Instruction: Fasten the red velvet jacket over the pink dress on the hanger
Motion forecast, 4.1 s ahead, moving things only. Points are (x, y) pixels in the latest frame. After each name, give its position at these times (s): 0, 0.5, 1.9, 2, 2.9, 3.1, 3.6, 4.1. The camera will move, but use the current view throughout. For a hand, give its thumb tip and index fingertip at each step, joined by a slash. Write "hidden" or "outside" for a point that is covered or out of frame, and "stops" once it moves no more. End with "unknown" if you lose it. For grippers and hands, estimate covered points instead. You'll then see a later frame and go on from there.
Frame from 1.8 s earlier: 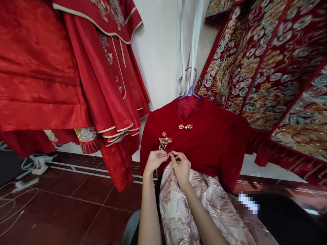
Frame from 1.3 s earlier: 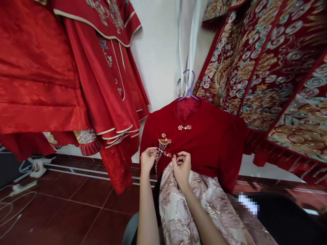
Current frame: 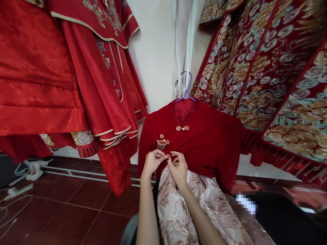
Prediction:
left hand: (168, 156)/(166, 156) (163, 146)/(164, 148) (163, 144)/(166, 138) (163, 144)/(166, 138) (161, 144)/(165, 138) (161, 143)/(165, 137) (162, 143)/(165, 137) (165, 145)/(166, 137)

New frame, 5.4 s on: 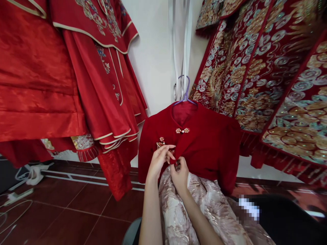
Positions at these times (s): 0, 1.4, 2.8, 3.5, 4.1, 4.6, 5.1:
red velvet jacket: (192, 144) (195, 139) (190, 122) (191, 116) (187, 129) (161, 149) (161, 149)
pink brocade dress: (198, 209) (198, 209) (198, 209) (198, 209) (198, 209) (192, 187) (192, 191)
left hand: (170, 147)/(176, 147) (183, 127)/(184, 127) (151, 124)/(149, 118) (150, 109)/(154, 105) (156, 122)/(156, 125) (163, 114)/(163, 118) (156, 120)/(156, 123)
right hand: (173, 163)/(174, 160) (174, 164)/(174, 159) (220, 135)/(230, 126) (247, 97)/(247, 90) (239, 110)/(239, 112) (210, 119)/(214, 123) (227, 123)/(229, 122)

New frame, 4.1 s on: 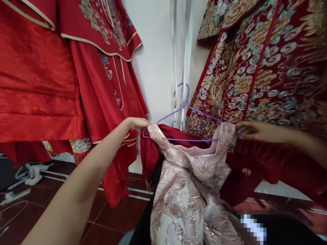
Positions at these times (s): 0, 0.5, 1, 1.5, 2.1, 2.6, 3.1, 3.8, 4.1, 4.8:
red velvet jacket: (184, 138) (142, 174) stops
pink brocade dress: (188, 194) (188, 201) (188, 205) (188, 206) (186, 205) (189, 206) (190, 213) (189, 210) stops
left hand: (154, 128)/(155, 131) (161, 121)/(161, 124) (154, 126)/(155, 129) (151, 128)/(154, 131) (157, 157)/(158, 155) (164, 130)/(169, 134) (162, 135)/(166, 143) (161, 135)/(166, 140) (161, 136)/(166, 142) (164, 139)/(170, 146)
right hand: (240, 120)/(239, 122) (209, 128)/(214, 132) (227, 133)/(230, 132) (238, 135)/(237, 133) (231, 157)/(229, 158) (255, 165)/(251, 158) (242, 174)/(236, 159) (280, 161)/(285, 161) (271, 151)/(275, 149) (219, 127)/(218, 122)

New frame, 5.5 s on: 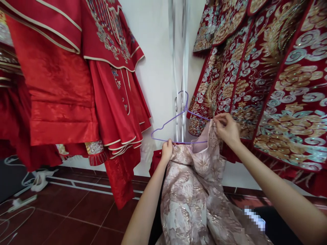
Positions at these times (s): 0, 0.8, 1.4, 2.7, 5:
red velvet jacket: (157, 159) (157, 159) (157, 159) (157, 159) (183, 141)
pink brocade dress: (192, 194) (193, 192) (193, 192) (191, 190) (194, 204)
left hand: (169, 139)/(175, 145) (154, 150)/(155, 145) (152, 139)/(150, 137) (162, 126)/(165, 123) (149, 135)/(149, 136)
right hand: (215, 120)/(214, 118) (211, 118)/(209, 119) (211, 117)/(209, 118) (205, 119)/(204, 118) unknown

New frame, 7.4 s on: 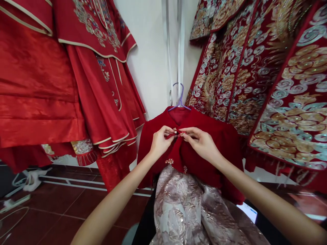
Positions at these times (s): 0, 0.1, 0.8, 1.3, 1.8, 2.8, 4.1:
left hand: (175, 136)/(174, 133) (174, 136)/(173, 133) (176, 138)/(177, 133) (180, 135)/(178, 134) (181, 134)/(179, 133) (188, 148)/(177, 139) (171, 147)/(171, 152)
right hand: (184, 136)/(180, 132) (183, 134)/(180, 130) (184, 132)/(180, 129) (183, 134)/(183, 129) (184, 133)/(188, 130) (187, 140)/(189, 134) (177, 159)/(177, 156)

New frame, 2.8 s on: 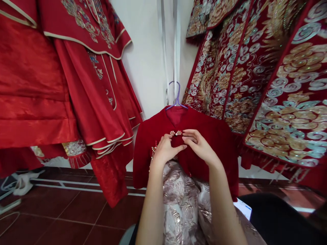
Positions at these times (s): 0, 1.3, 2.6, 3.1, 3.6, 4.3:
red velvet jacket: (186, 140) (186, 146) stops
left hand: (185, 148)/(174, 138) (168, 147)/(168, 152) (164, 154)/(160, 148) (161, 152)/(157, 146) (160, 151)/(158, 147) (158, 150)/(158, 147)
right hand: (184, 139)/(185, 133) (174, 158)/(174, 155) (162, 145)/(162, 145) (163, 150)/(163, 146) (163, 148)/(162, 145) (162, 148)/(160, 145)

